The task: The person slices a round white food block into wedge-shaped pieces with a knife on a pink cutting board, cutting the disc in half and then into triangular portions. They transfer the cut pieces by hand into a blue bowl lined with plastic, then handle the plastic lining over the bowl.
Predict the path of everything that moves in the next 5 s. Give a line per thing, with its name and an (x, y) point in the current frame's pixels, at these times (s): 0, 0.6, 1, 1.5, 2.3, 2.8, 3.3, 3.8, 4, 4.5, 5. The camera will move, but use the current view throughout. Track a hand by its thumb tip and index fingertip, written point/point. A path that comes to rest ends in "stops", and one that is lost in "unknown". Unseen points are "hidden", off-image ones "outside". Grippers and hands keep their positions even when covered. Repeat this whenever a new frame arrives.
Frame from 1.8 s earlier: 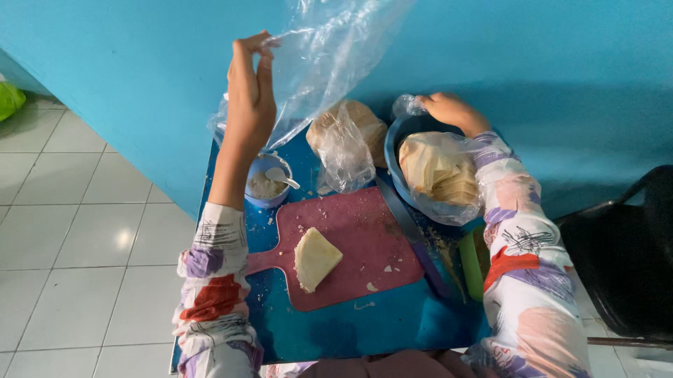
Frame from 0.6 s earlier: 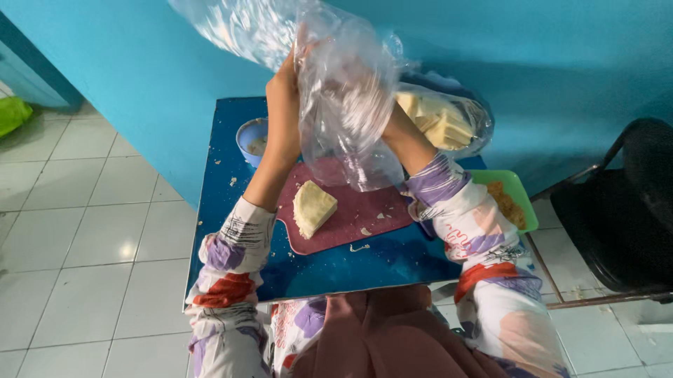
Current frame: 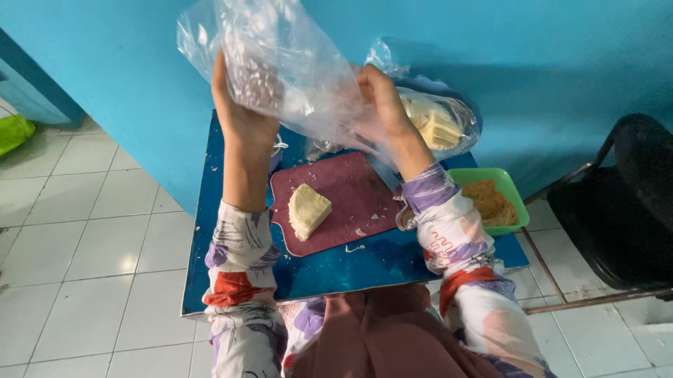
large clear plastic bag: (289, 73) (272, 71) (317, 104) (379, 93) (302, 103) (354, 96) (320, 75) (325, 81) (333, 80) (291, 106) (308, 104)
left hand: (224, 56)/(242, 55) (298, 75)/(281, 44) (240, 83)/(264, 71) (294, 104)/(326, 106) (311, 168)/(323, 163) (264, 86)/(281, 72) (351, 118)/(285, 66) (303, 128)/(294, 76) (264, 122)/(267, 115) (330, 81)/(313, 39) (306, 62)/(265, 37)
right hand: (365, 74)/(350, 77) (362, 63)/(344, 58) (376, 110)/(372, 88) (432, 70)/(454, 41) (368, 97)/(368, 66) (391, 97)/(390, 75) (370, 59)/(386, 28) (360, 61)/(378, 19) (384, 55)/(413, 23) (340, 105)/(359, 79) (326, 157)/(331, 157)

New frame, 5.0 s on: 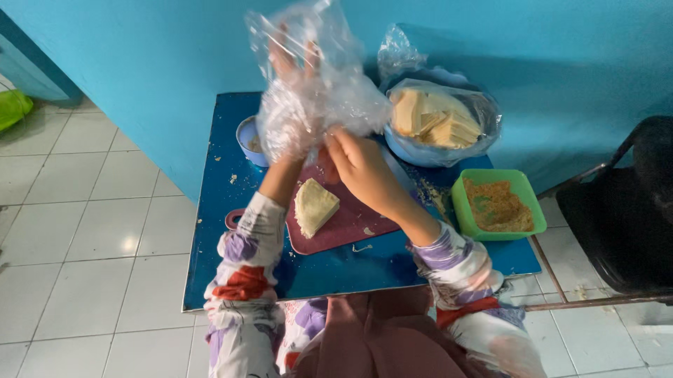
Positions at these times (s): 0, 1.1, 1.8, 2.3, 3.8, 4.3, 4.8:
large clear plastic bag: (313, 89) (324, 85) (286, 53) (271, 81) (278, 92) (310, 86) (288, 80)
left hand: (313, 44)/(271, 16) (340, 145)/(353, 115) (216, 17)/(222, 6) (224, 54)/(222, 7) (290, 79)/(279, 71) (296, 97)/(302, 103) (242, 75)/(237, 86)
right hand: (330, 145)/(336, 145) (343, 71)/(341, 37) (323, 88)/(315, 78) (294, 78)/(297, 81) (319, 62)/(314, 75) (293, 120)/(287, 105) (259, 101)/(275, 108)

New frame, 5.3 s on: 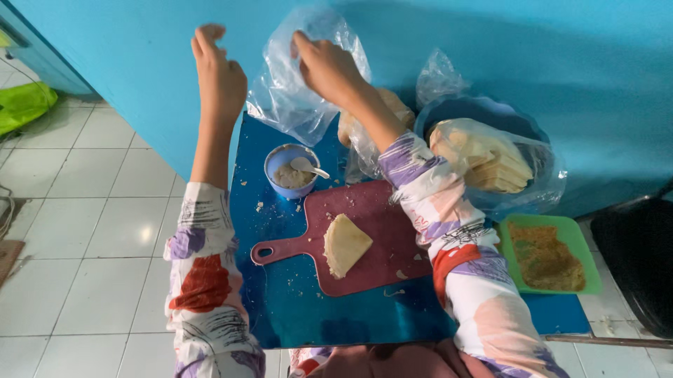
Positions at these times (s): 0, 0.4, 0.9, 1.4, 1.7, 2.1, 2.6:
large clear plastic bag: (305, 79) (311, 70) (331, 52) (299, 87) (305, 94) (311, 92) (306, 79)
left hand: (228, 60)/(225, 17) (272, 92)/(267, 85) (268, 91)/(274, 91) (272, 138)/(259, 131) (284, 143)/(277, 117) (281, 145)/(278, 123) (238, 46)/(225, 13)
right hand: (302, 62)/(295, 48) (326, 10)/outside (348, 108)/(345, 121) (339, 110)/(346, 122) (311, 97)/(297, 95) (302, 88)/(290, 70) (259, 198)/(260, 174)

